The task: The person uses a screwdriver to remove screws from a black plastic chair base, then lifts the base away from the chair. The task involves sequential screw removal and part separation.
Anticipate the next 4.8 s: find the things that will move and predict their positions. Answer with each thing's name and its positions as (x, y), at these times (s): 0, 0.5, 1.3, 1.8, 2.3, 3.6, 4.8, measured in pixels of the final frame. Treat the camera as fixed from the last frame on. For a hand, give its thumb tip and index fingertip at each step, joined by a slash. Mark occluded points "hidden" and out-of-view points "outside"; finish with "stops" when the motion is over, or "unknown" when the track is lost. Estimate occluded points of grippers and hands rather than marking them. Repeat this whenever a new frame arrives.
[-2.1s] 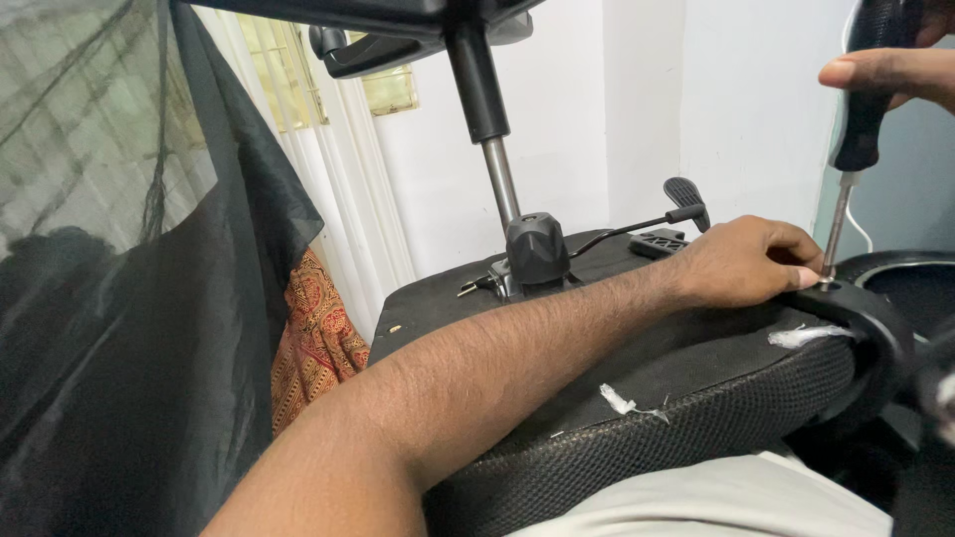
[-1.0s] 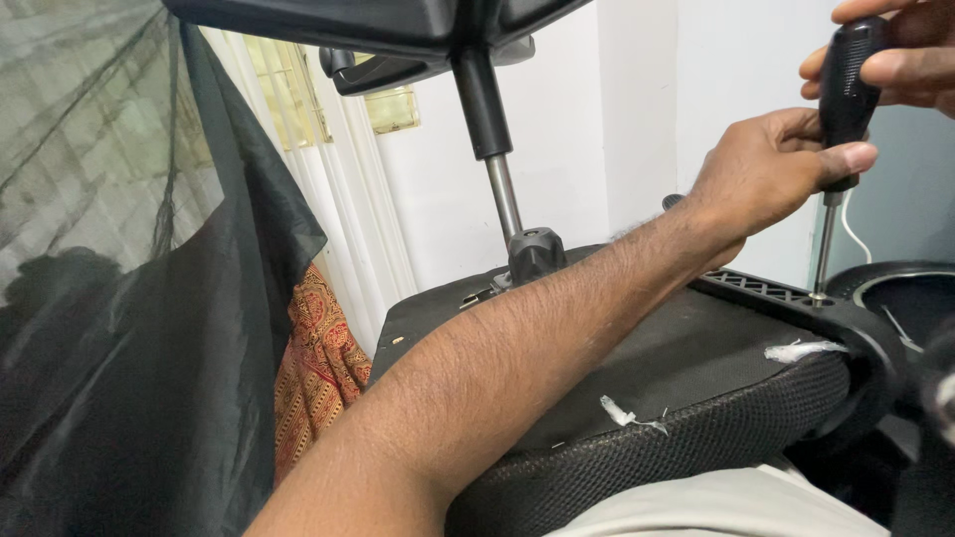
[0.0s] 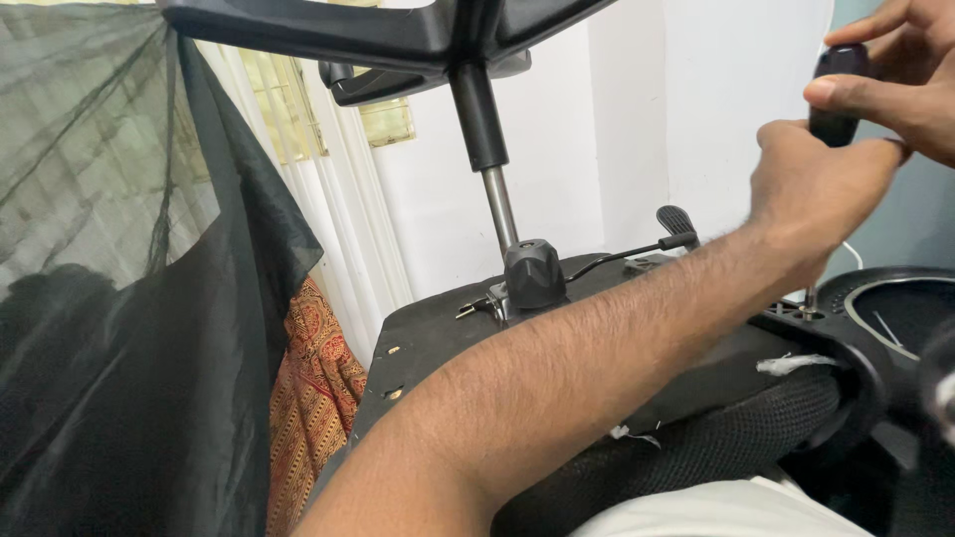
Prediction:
black-handled screwdriver: (833, 134) (828, 119) (825, 143) (826, 142) (818, 144) (816, 150) (827, 155)
left hand: (896, 150)/(835, 156) (910, 134)/(863, 165) (849, 153)/(820, 137) (833, 151)/(812, 131) (863, 156)/(822, 159) (838, 165)/(812, 158) (838, 178)/(828, 173)
right hand: (821, 92)/(850, 52) (847, 78)/(835, 30) (830, 85)/(840, 40) (848, 75)/(829, 40) (808, 103)/(810, 62) (812, 95)/(791, 75) (845, 82)/(827, 58)

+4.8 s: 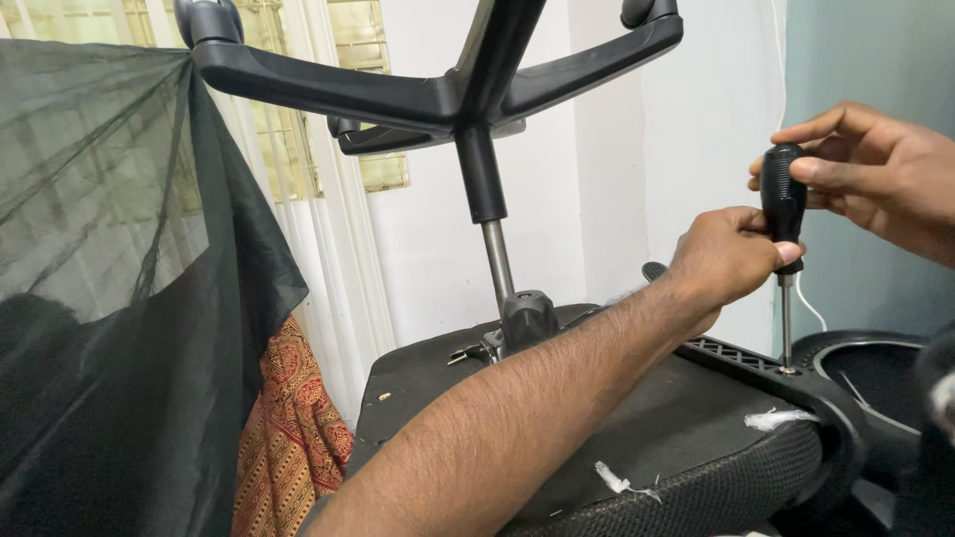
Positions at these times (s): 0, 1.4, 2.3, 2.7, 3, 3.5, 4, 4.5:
left hand: (795, 250)/(787, 244) (814, 250)/(790, 236) (806, 244)/(788, 251) (812, 247)/(786, 257) (801, 244)/(795, 251) (818, 243)/(793, 242) (823, 249)/(787, 251) (818, 240)/(784, 246)
right hand: (796, 169)/(781, 146) (797, 169)/(797, 143) (799, 166)/(774, 139) (781, 170)/(796, 134) (799, 169)/(776, 139) (793, 161)/(778, 135) (783, 170)/(806, 130) (785, 162)/(786, 135)

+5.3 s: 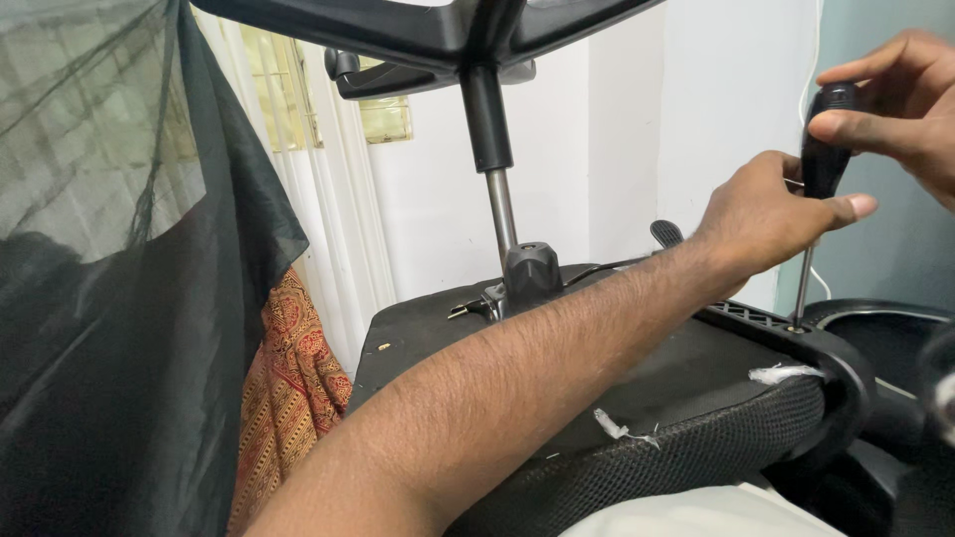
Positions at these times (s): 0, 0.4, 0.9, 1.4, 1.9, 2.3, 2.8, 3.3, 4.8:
left hand: (849, 203)/(808, 196) (848, 213)/(811, 210) (852, 212)/(818, 212) (836, 217)/(825, 218) (845, 214)/(805, 216) (828, 214)/(813, 215) (836, 211)/(804, 221) (832, 211)/(816, 210) (839, 205)/(796, 199)
right hand: (821, 124)/(834, 91) (837, 116)/(832, 87) (816, 128)/(844, 84) (838, 114)/(807, 84) (808, 139)/(844, 89) (821, 123)/(797, 90) (787, 139)/(819, 94) (816, 130)/(819, 90) (798, 127)/(824, 70)

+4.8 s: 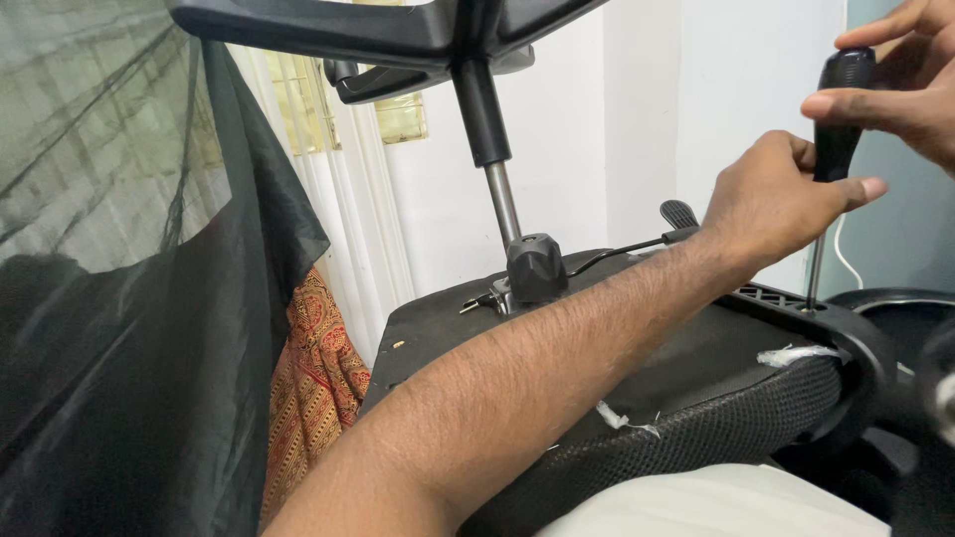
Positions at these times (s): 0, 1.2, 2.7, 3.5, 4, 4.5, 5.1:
black-handled screwdriver: (833, 158) (842, 161) (850, 157) (852, 161) (864, 164) (837, 160) (836, 162)
left hand: (862, 188)/(816, 183) (868, 190)/(865, 186) (906, 185)/(863, 192) (918, 178)/(876, 200) (926, 194)/(900, 213) (890, 168)/(877, 202) (899, 180)/(858, 194)
right hand: (817, 107)/(844, 46) (856, 89)/(828, 55) (867, 84)/(846, 63) (840, 103)/(863, 67) (872, 101)/(859, 70) (856, 100)/(840, 72) (808, 124)/(823, 72)

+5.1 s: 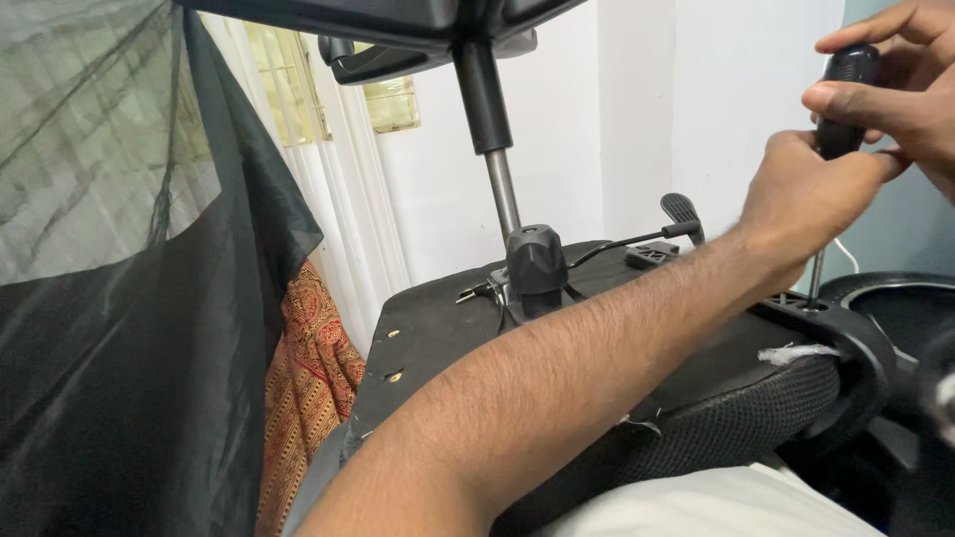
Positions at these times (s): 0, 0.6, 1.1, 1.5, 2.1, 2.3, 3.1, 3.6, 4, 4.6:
left hand: (902, 162)/(858, 178) (905, 164)/(876, 192) (912, 175)/(863, 159) (912, 149)/(877, 188) (904, 159)/(863, 176) (897, 151)/(869, 181) (900, 176)/(832, 168) (886, 161)/(875, 178) (901, 165)/(829, 170) (878, 154)/(877, 176)
right hand: (810, 105)/(826, 51) (842, 96)/(835, 57) (850, 89)/(842, 42) (849, 89)/(845, 35) (859, 85)/(847, 40) (856, 89)/(837, 45) (857, 92)/(845, 52) (814, 103)/(836, 56) (836, 96)/(834, 48) (817, 107)/(858, 58)

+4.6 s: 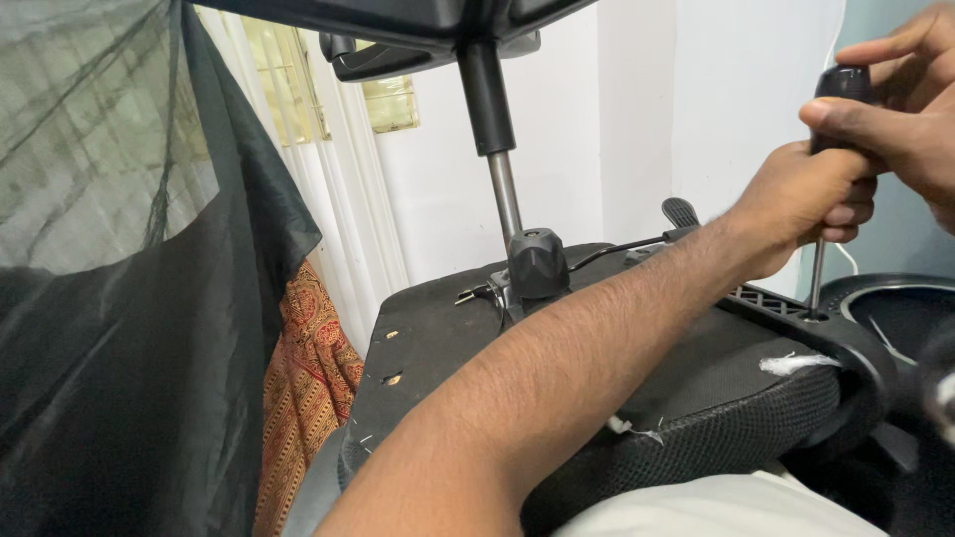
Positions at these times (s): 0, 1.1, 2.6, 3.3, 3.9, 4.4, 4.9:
black-handled screwdriver: (833, 146) (835, 161) (823, 169) (820, 178) (813, 181) (860, 161) (870, 169)
left hand: (878, 157)/(877, 179) (868, 179)/(845, 206) (849, 190)/(814, 199) (846, 201)/(814, 208) (830, 199)/(815, 211) (888, 190)/(834, 208) (882, 203)/(852, 207)
right hand: (818, 110)/(859, 62) (820, 102)/(843, 52) (841, 105)/(818, 63) (831, 123)/(807, 74) (801, 138)/(796, 88) (888, 99)/(877, 34) (875, 119)/(890, 51)

